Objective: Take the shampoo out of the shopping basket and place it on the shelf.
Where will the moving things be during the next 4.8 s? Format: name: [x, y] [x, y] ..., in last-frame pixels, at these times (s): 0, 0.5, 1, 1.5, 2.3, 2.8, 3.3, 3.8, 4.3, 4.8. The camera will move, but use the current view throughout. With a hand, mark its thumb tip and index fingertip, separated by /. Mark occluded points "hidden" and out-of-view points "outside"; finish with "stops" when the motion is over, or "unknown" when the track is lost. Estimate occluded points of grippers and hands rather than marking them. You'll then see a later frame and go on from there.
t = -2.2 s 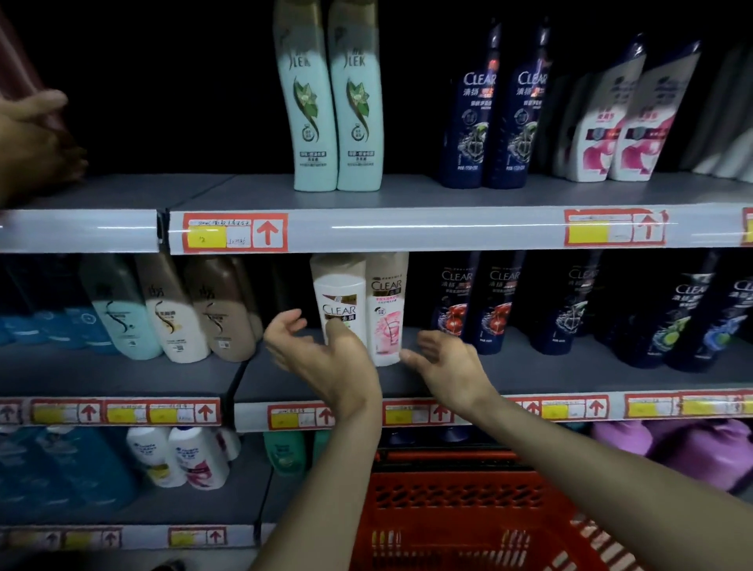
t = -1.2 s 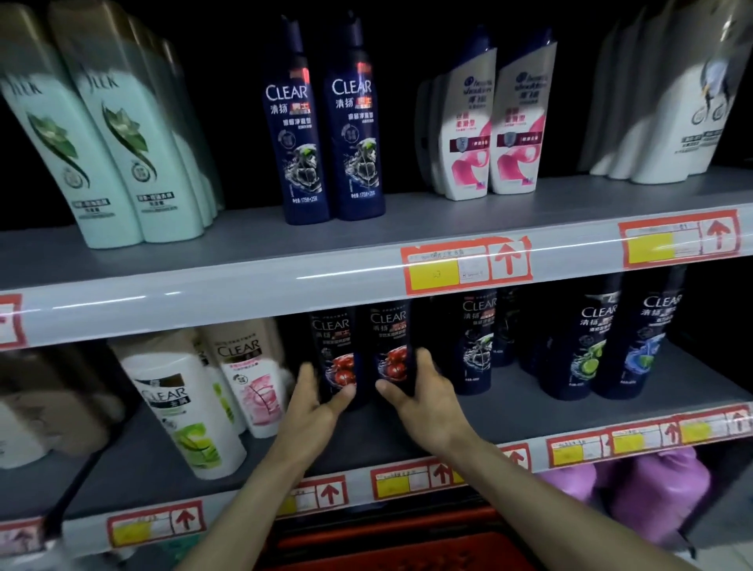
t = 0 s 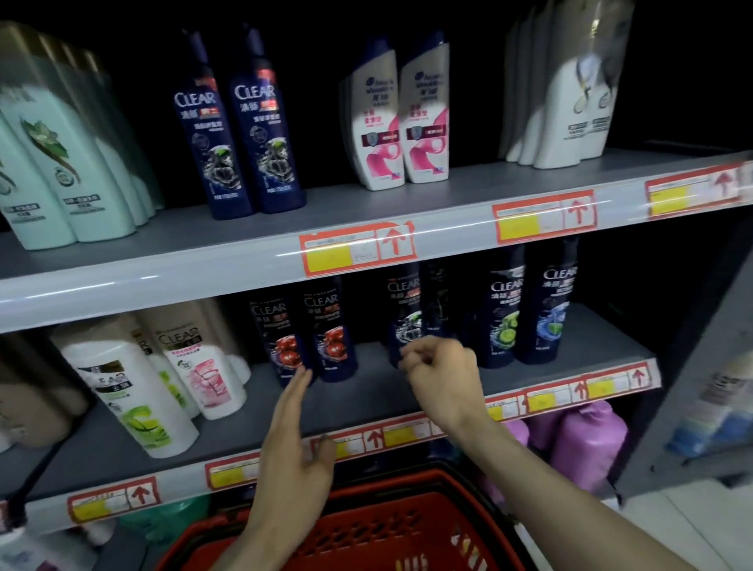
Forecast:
mint green Slek bottle: [14, 177] [14, 177] [14, 177] [14, 177] [14, 177] [14, 177] [14, 177] [14, 177] outside outside
left hand: [326, 438]/[310, 365] [408, 357]/[391, 330] [405, 360]/[396, 323] [409, 366]/[396, 332] [528, 345]/[485, 311] [513, 341]/[479, 308] [457, 368]/[439, 331] outside outside/[13, 169] [14, 231]/[65, 192]
right hand: [416, 358]/[402, 357] [417, 349]/[425, 317] [414, 347]/[407, 319] [447, 346]/[433, 331] [536, 344]/[539, 306] [529, 344]/[538, 303] [524, 341]/[517, 322] [155, 356]/[97, 353] [54, 219]/[137, 161] [82, 222]/[40, 185]

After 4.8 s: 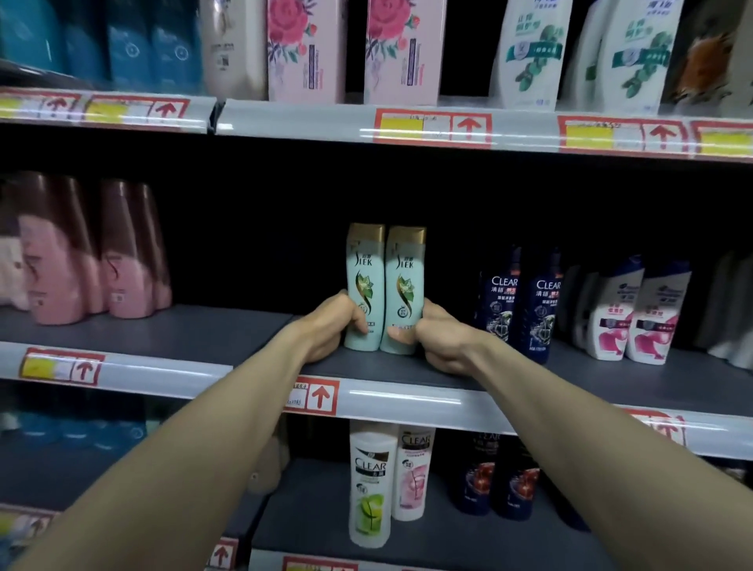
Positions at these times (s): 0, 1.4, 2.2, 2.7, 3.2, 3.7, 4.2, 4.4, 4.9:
left hand: [355, 338]/[376, 312] [487, 355]/[501, 346] [504, 344]/[494, 325] [490, 345]/[496, 335] [556, 353]/[547, 333] [652, 333]/[582, 313] [615, 339]/[624, 329] [630, 338]/[637, 336] [725, 353]/[691, 329]
right hand: [391, 338]/[378, 310] [535, 352]/[552, 326] [510, 343]/[505, 315] [505, 342]/[506, 317] [568, 355]/[573, 349] [634, 316]/[656, 312] [629, 321]/[626, 318] [633, 322]/[633, 322] outside

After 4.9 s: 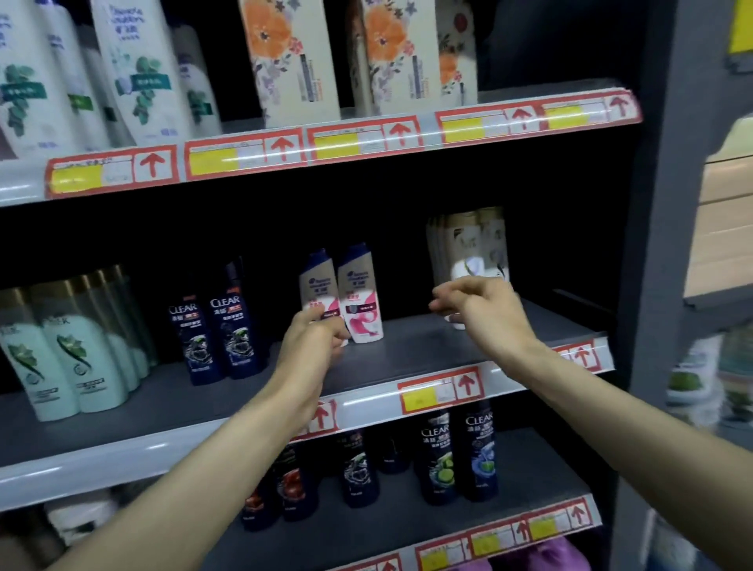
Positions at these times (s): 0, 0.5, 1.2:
left hand: [346, 335]/[343, 313] [497, 295]/[454, 287] [475, 291]/[451, 286]
right hand: [440, 296]/[433, 297] [498, 301]/[518, 273] [494, 300]/[481, 293]

